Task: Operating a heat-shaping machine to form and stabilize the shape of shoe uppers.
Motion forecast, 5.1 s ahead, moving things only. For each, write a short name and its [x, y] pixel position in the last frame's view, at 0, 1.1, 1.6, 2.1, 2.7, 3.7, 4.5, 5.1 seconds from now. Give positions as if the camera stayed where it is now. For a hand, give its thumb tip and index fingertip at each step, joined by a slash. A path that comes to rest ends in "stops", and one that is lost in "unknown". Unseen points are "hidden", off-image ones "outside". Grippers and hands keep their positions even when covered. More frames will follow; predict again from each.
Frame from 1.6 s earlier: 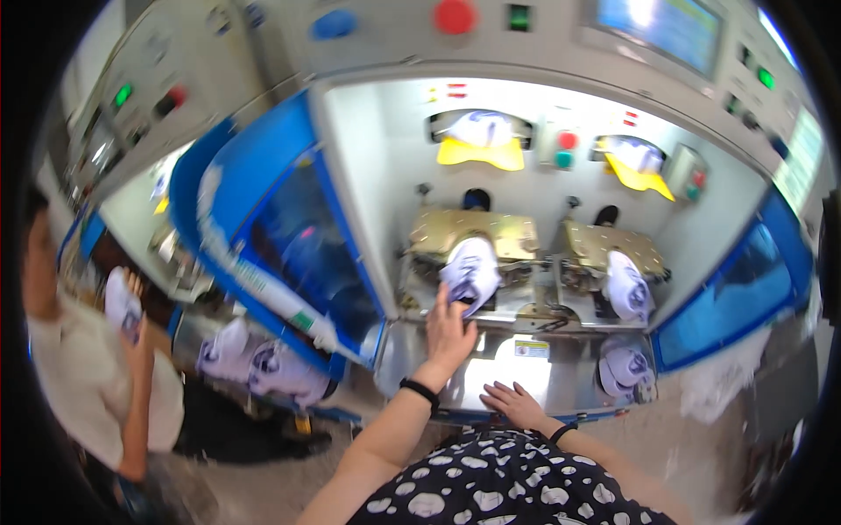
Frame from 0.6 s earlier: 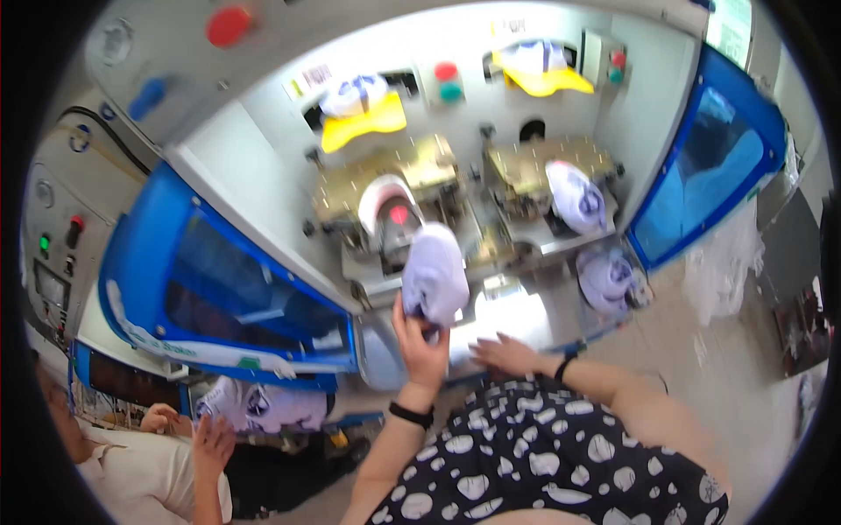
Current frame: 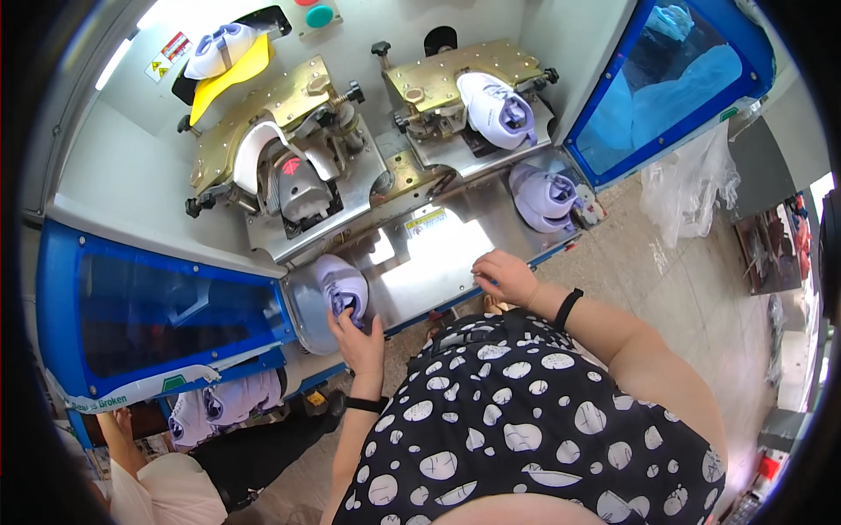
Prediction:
lavender shoe upper: [221, 50] [233, 119] [311, 189] [306, 191] [298, 182] [305, 197] stops
left hand: [375, 319]/[352, 311] [333, 326]/[332, 327] [311, 231]/[333, 227] [308, 226]/[325, 223] [306, 229]/[329, 225] [326, 255]/[352, 253] [476, 166]/[489, 182] [500, 125]/[507, 143]
right hand: [480, 280]/[479, 271] [251, 166]/[253, 144] [322, 229]/[328, 216] [312, 233]/[322, 221] [287, 230]/[299, 185] [327, 253]/[315, 207] [532, 287]/[533, 285] [526, 285]/[532, 284]

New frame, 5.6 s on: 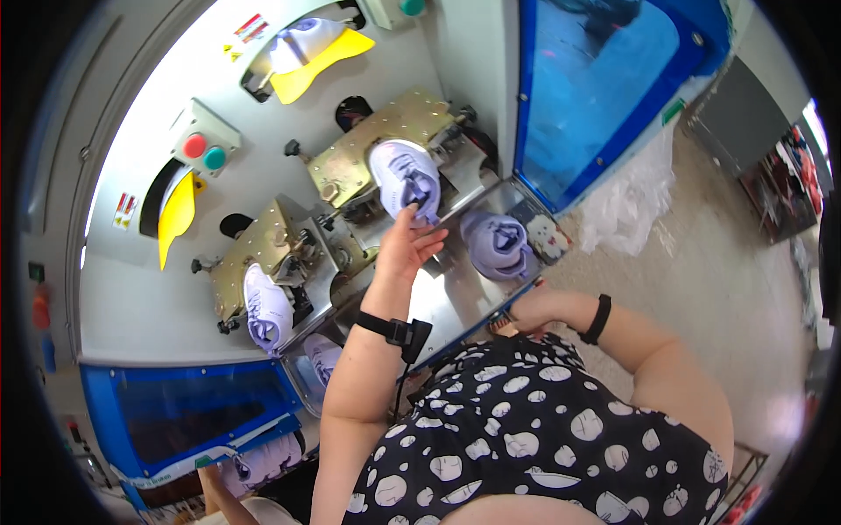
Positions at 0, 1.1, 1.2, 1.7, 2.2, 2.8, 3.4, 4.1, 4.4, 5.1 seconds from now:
lavender shoe upper: [405, 181] [339, 378] [323, 389] [327, 366] stops
lavender shoe upper: [302, 43] [302, 43] [302, 43] [302, 43] [292, 60] [298, 54] [430, 197] [406, 173] [405, 171] [396, 154]
left hand: [411, 205]/[424, 214] [348, 409]/[349, 399] [332, 413]/[341, 409] [318, 379]/[315, 390] [346, 375]/[344, 377] [365, 362]/[365, 365] [424, 287]/[435, 283] [406, 204]/[438, 204] [407, 204]/[434, 204] [409, 202]/[442, 206]
right hand: [523, 330]/[530, 328] [450, 294]/[452, 300] [428, 298]/[430, 305] [368, 317]/[373, 316] [309, 37]/[333, 9] [296, 53]/[315, 35] [444, 243]/[465, 232] [424, 214]/[435, 202] [423, 216]/[434, 203] [390, 195]/[389, 160]

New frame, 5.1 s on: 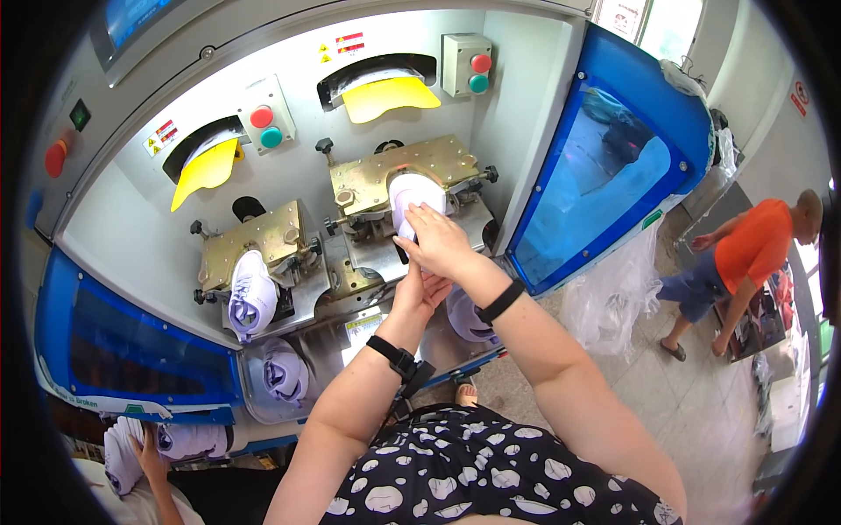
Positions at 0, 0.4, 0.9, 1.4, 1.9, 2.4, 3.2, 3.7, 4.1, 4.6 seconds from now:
lavender shoe upper: [415, 203] [417, 212] [411, 218] [419, 217] [418, 214] [417, 220] stops
left hand: [412, 248]/[438, 261] [419, 251]/[442, 273] [379, 333]/[384, 343] [386, 381]/[378, 387] [384, 377]/[374, 383] [372, 360]/[361, 369] [377, 366]/[368, 348] [405, 382]/[374, 350] [409, 389]/[376, 346] [407, 398]/[380, 345]
right hand: [401, 236]/[409, 206] [412, 240]/[412, 215] [395, 249]/[404, 213] [401, 251]/[409, 217] [398, 245]/[408, 213] [404, 258]/[404, 222] [432, 285]/[427, 265] [440, 275]/[436, 254] [428, 256]/[436, 242] [430, 256]/[444, 234]

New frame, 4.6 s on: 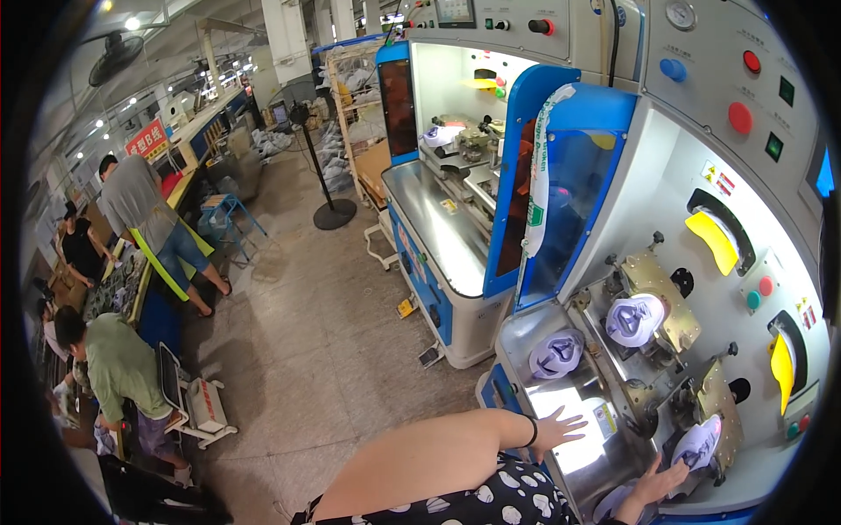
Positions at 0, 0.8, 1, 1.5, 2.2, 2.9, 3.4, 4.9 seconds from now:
left hand: [533, 463]/[585, 434] [560, 454]/[584, 440] [559, 456]/[584, 441] [556, 470]/[585, 437] [548, 455]/[569, 431] [534, 458]/[566, 437] [545, 433]/[540, 427] [437, 149]/[428, 135]
right hand: [666, 456]/[684, 460] [680, 452]/[687, 454] [679, 454]/[686, 456] [681, 451]/[686, 455] [681, 445]/[692, 449] [692, 447]/[692, 458] [679, 444]/[679, 457] [643, 464]/[665, 461]

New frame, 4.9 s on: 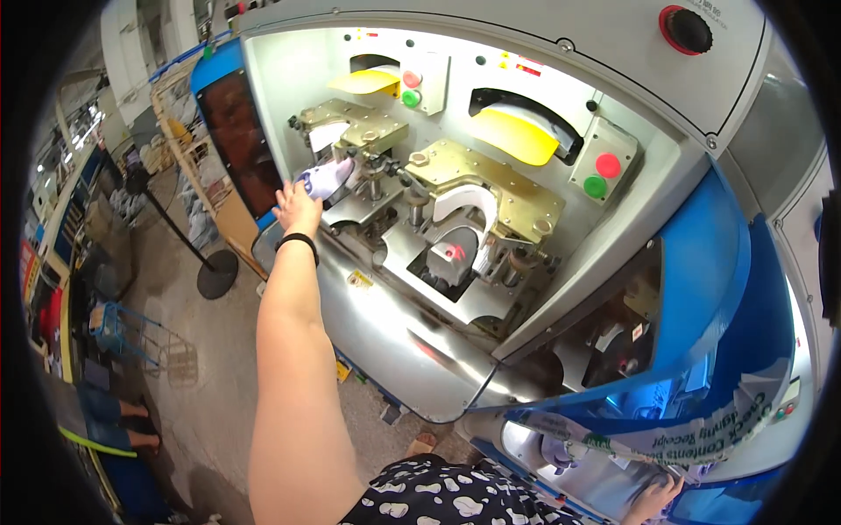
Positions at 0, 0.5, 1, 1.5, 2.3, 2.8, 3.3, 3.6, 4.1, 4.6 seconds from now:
lavender shoe upper: [654, 399] [654, 399] [654, 399] [654, 399] [654, 399] [642, 415] [672, 513] [660, 504] stops
lavender shoe upper: [325, 180] [385, 247] [496, 361] [602, 462] [625, 488] [606, 472] [598, 455] [588, 448] [589, 455] [579, 471]
left hand: [319, 201]/[300, 182] [337, 231]/[325, 213] [370, 373]/[362, 359] [539, 492]/[546, 489] [573, 495]/[576, 484] [550, 487]/[557, 477] [561, 460]/[575, 446] [550, 451]/[561, 437] [542, 477]/[550, 468] [556, 467]/[554, 450]
right hand: [663, 478]/[680, 470] [638, 491]/[644, 483] [641, 479]/[645, 474] [613, 477]/[613, 474] [639, 480]/[630, 481] [639, 432]/[652, 415] [671, 523]/[669, 520] [662, 508]/[658, 507] [653, 495]/[654, 492] [686, 476]/[681, 474]

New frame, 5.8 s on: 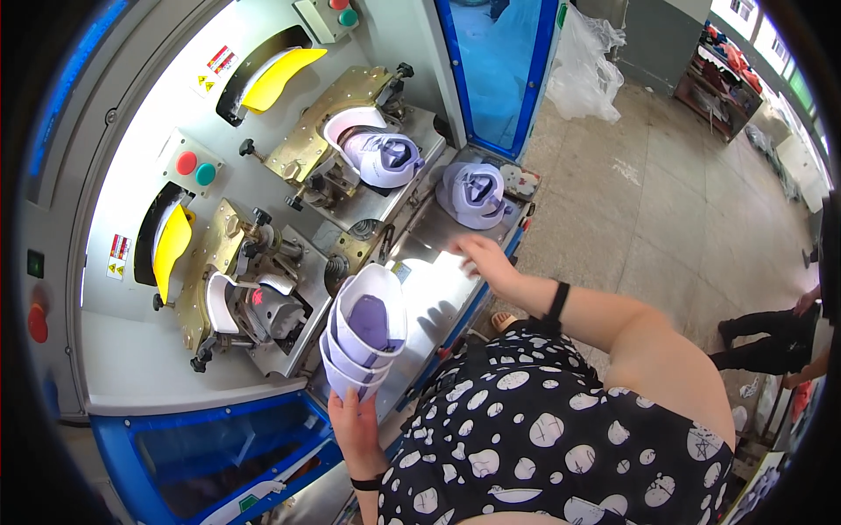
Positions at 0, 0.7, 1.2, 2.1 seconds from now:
lavender shoe upper: [371, 312] [355, 293] [394, 309] [440, 235]
lavender shoe upper: [352, 360] [347, 340] [389, 333] [430, 248]
lavender shoe upper: [381, 155] [385, 210] [407, 267] [447, 219]
lavender shoe upper: [346, 382] [346, 364] [389, 355] [417, 263]
stack of lavender shoe uppers: [455, 202] [455, 202] [455, 202] [477, 211]
left hand: [350, 389]/[343, 365] [363, 368]/[347, 349] [411, 371]/[398, 335] [430, 258]/[420, 258]
right hand: [459, 242]/[453, 243] [374, 235]/[379, 221] [397, 283]/[403, 288] [474, 177]/[481, 196]

